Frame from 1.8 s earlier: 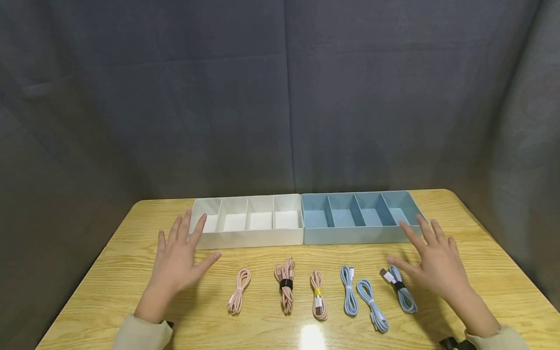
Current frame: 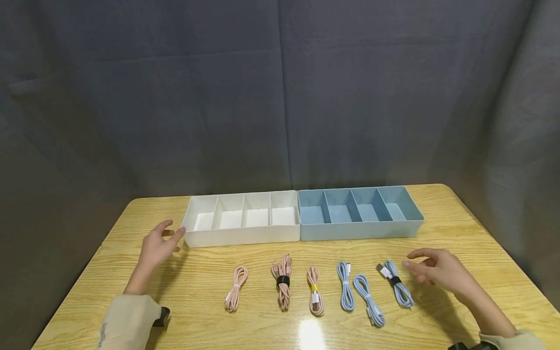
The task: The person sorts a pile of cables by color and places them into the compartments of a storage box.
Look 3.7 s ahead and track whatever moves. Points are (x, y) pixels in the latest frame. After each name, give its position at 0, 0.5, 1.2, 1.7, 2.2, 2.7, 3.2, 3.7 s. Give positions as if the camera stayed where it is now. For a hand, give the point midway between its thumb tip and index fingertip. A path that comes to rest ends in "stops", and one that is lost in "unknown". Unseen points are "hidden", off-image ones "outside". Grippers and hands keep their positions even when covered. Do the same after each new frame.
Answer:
blue cable with black strap: (396, 282) (396, 282) (397, 282) (395, 278) (391, 265) (384, 254) (375, 243) (366, 232)
right hand: (397, 254) (391, 268) (390, 277) (387, 273) (384, 259) (379, 250) (370, 239) (362, 230)

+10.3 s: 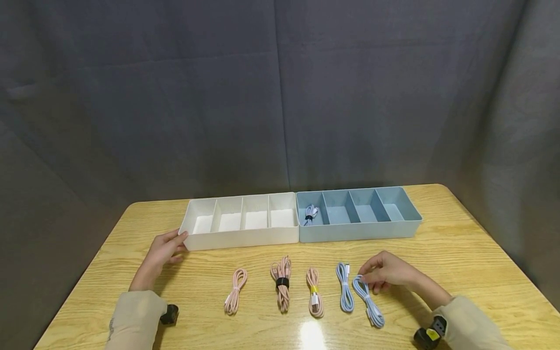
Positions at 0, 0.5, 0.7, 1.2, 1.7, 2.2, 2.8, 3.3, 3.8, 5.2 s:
coiled light blue cable: (368, 300) (368, 301) (368, 300) (367, 297) (365, 285) (362, 269) (359, 250) (354, 235) (353, 223) (344, 205)
right hand: (355, 273) (355, 274) (356, 276) (357, 271) (358, 260) (358, 247) (357, 229) (354, 216) (354, 206) (348, 192)

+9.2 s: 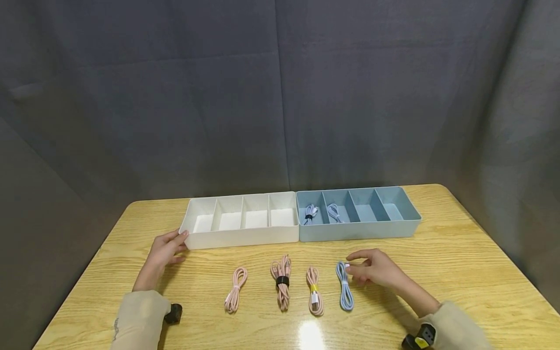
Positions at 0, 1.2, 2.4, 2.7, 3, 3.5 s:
coiled light blue cable: (345, 285) (348, 285) (354, 261) (356, 249) (357, 237) (363, 221)
right hand: (343, 259) (341, 264) (349, 241) (351, 231) (353, 221) (362, 205)

